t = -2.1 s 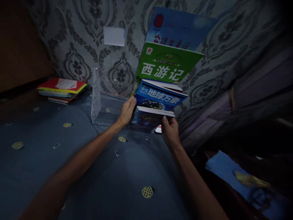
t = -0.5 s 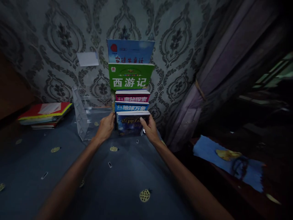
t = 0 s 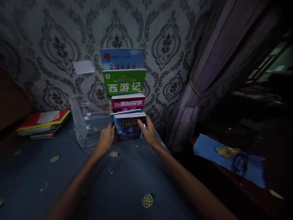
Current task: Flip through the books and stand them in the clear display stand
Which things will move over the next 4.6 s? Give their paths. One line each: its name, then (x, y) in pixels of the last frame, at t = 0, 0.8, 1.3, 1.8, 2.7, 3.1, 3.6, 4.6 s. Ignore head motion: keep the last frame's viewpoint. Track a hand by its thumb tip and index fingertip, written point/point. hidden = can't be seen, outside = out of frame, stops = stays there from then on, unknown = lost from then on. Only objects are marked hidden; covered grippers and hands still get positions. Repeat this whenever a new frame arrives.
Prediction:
left hand: (114, 126)/(117, 126) (118, 126)/(116, 126) (119, 121)/(116, 109) (117, 119)/(118, 111) (120, 117)/(113, 105) (120, 116)/(114, 105) (121, 117)/(115, 105) (122, 126)/(112, 118)
right hand: (138, 119)/(138, 114) (141, 118)/(142, 107) (142, 115)/(141, 107) (140, 113)/(139, 108) (140, 108)/(140, 101) (140, 108)/(140, 102) (141, 109)/(140, 101) (157, 117)/(145, 113)

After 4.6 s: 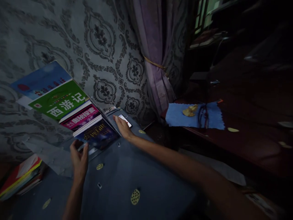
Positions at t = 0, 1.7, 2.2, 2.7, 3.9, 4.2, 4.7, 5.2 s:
red picture puzzle book: (21, 171) (21, 171) (21, 171) (21, 171) (20, 172) (14, 181) (24, 210) outside
left hand: (87, 142)/(79, 138) (90, 141)/(85, 135) (68, 134)/(65, 128) (65, 137)/(60, 129) (40, 172)/(37, 164) (25, 183)/(32, 175) (35, 217)/(45, 207) outside
right hand: (115, 115)/(109, 115) (107, 128)/(103, 118) (97, 114)/(99, 106) (89, 110)/(93, 103) (98, 198)/(92, 196) (93, 199)/(88, 201) (90, 203)/(86, 203) (88, 201)/(84, 199)

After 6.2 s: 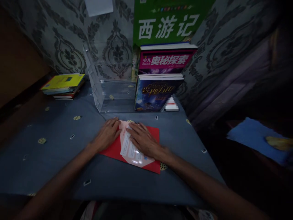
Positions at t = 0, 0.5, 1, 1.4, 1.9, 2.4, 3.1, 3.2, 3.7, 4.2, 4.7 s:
red picture puzzle book: (131, 145) (132, 141) stops
left hand: (121, 129)/(121, 124) (115, 131)/(121, 126) (116, 131)/(122, 126) (119, 134)/(122, 127) (106, 127)/(113, 124) (108, 130)/(114, 125) (117, 135)/(121, 128) (126, 136)/(130, 129) (158, 160)/(166, 155) (132, 162)/(144, 158) (121, 161)/(127, 158)
right hand: (131, 136)/(125, 129) (120, 141)/(118, 129) (145, 134)/(145, 123) (145, 134)/(144, 123) (129, 141)/(124, 133) (113, 165)/(104, 161) (150, 126)/(143, 120) (151, 126)/(143, 119) (151, 127)/(144, 119) (147, 131)/(143, 121) (126, 172)/(124, 146)

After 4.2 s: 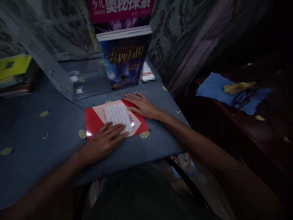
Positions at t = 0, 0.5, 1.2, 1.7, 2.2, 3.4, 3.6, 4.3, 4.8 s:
red picture puzzle book: (115, 119) (114, 120) (114, 116) (102, 107) (118, 127) (120, 129) (120, 129) (119, 130) (118, 128)
left hand: (117, 140)/(128, 133) (107, 143)/(112, 138) (103, 135)/(111, 133) (70, 116)/(81, 120) (92, 125)/(93, 131) (96, 115)/(98, 109) (96, 114)/(98, 109) (121, 103)/(128, 103) (121, 115)/(133, 112)
right hand: (127, 108)/(122, 99) (112, 151)/(105, 128) (138, 127)/(130, 118) (130, 99)/(128, 85) (124, 113)/(126, 110) (123, 103)/(119, 96) (130, 98)/(124, 94) (133, 96)/(127, 88) (131, 98)/(124, 95)

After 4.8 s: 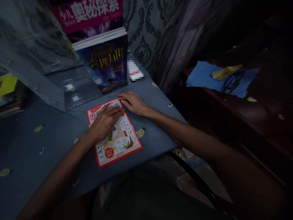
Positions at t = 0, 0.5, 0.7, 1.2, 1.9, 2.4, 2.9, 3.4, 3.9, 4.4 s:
red picture puzzle book: (113, 131) (113, 129) (112, 130) (112, 131) (112, 133) (111, 132) (114, 133) (115, 133) (113, 133) (97, 134)
left hand: (113, 118)/(125, 113) (124, 143)/(139, 139) (126, 151)/(142, 147) (132, 158)/(144, 150) (129, 166)/(138, 154) (105, 177)/(117, 163) (95, 140)/(96, 130) (82, 124)/(80, 118) (85, 120)/(89, 116) (62, 121)/(75, 121)
right hand: (121, 100)/(115, 98) (121, 102)/(115, 98) (121, 102)/(115, 98) (121, 103)/(115, 99) (142, 148)/(131, 142) (144, 158)/(134, 153) (128, 128)/(122, 121) (119, 110)/(115, 103) (114, 93)/(117, 94) (103, 95)/(106, 104)

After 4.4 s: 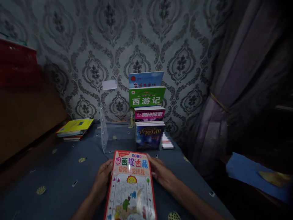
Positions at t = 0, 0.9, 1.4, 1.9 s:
red picture puzzle book: (131, 188) (108, 153) (100, 82) (109, 85)
left hand: (117, 162)/(118, 166) (94, 135)/(98, 137) (78, 74)/(83, 78) (90, 76)/(95, 78)
right hand: (145, 154)/(142, 162) (119, 135)/(119, 137) (114, 76)/(111, 72) (119, 77)/(117, 73)

